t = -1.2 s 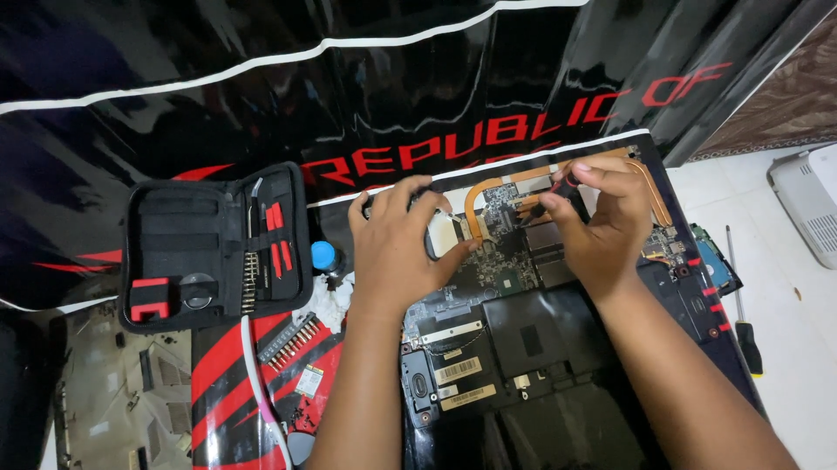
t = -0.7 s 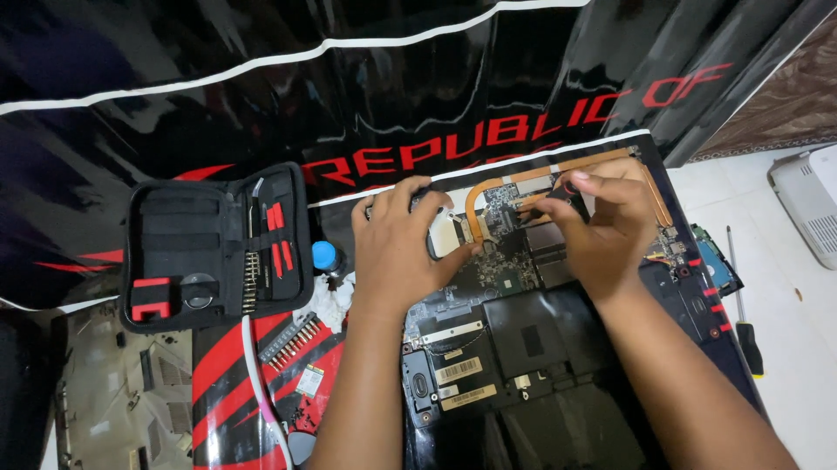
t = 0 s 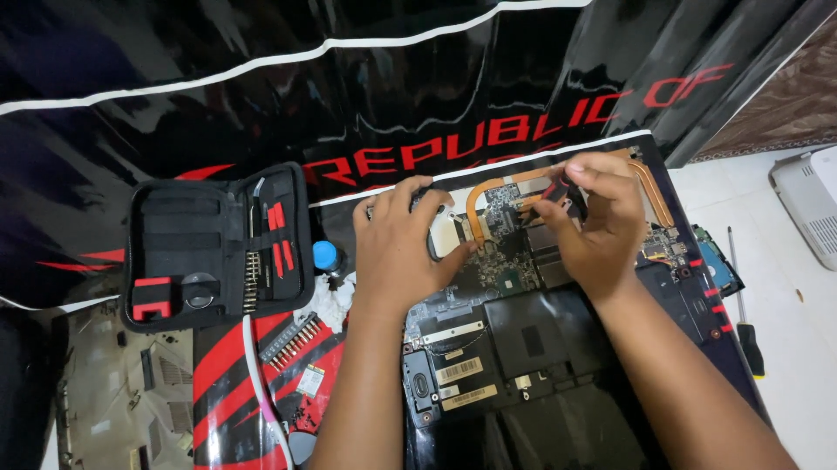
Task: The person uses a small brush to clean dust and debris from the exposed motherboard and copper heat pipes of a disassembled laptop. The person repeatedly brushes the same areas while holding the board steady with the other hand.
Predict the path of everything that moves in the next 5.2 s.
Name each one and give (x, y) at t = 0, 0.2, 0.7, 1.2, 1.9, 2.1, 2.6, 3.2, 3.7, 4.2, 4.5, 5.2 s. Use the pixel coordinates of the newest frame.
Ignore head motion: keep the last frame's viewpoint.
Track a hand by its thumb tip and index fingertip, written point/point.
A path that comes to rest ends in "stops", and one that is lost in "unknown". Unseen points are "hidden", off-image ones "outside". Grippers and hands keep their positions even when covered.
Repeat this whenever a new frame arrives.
left hand: (472, 248)/(450, 203) (473, 247)/(450, 206) (473, 246)/(448, 199) (469, 248)/(472, 203) (467, 247)/(461, 233) (454, 250)/(454, 241) (450, 250)/(448, 245) (451, 236)/(444, 244) (451, 237)/(444, 243) (453, 239)/(448, 241) (453, 240)/(449, 239) (459, 245)/(450, 239)
right hand: (543, 197)/(573, 170) (555, 190)/(577, 168) (553, 190)/(576, 169) (554, 189)/(580, 168) (551, 193)/(575, 170) (552, 195)/(573, 173) (548, 196)/(571, 174) (561, 187)/(574, 176) (537, 199)/(561, 174) (538, 200)/(573, 166) (536, 200)/(565, 165) (544, 193)/(569, 152)

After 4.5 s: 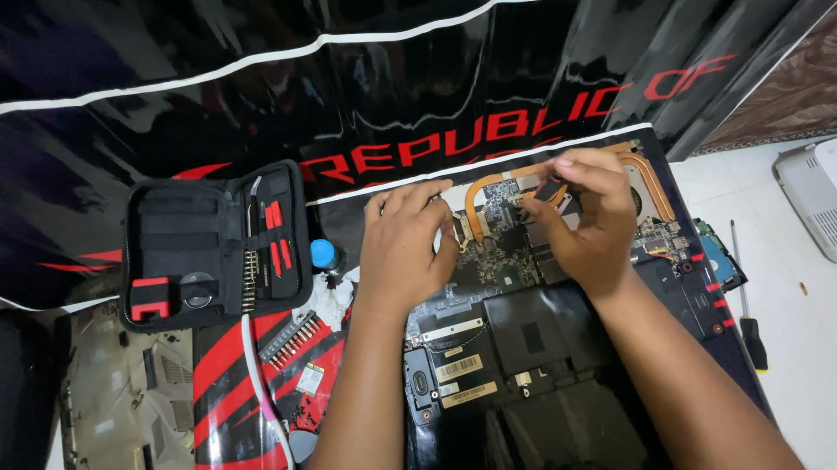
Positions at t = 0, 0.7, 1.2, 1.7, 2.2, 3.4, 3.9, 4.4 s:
small red and black screwdriver: (548, 189) (546, 181) (550, 184) (536, 196) (548, 184) (613, 157) (633, 138) (636, 139)
left hand: (450, 237)/(447, 237) (457, 242)/(448, 237) (472, 249)/(464, 222) (475, 245)/(474, 234) (467, 225)/(464, 221) outside/(468, 469) unknown
right hand: (534, 196)/(562, 160) (541, 188)/(567, 147) (550, 189)/(598, 145) (531, 204)/(580, 164) (547, 190)/(599, 159) (610, 152)/(663, 121) (621, 142)/(659, 110) (624, 146)/(656, 113)

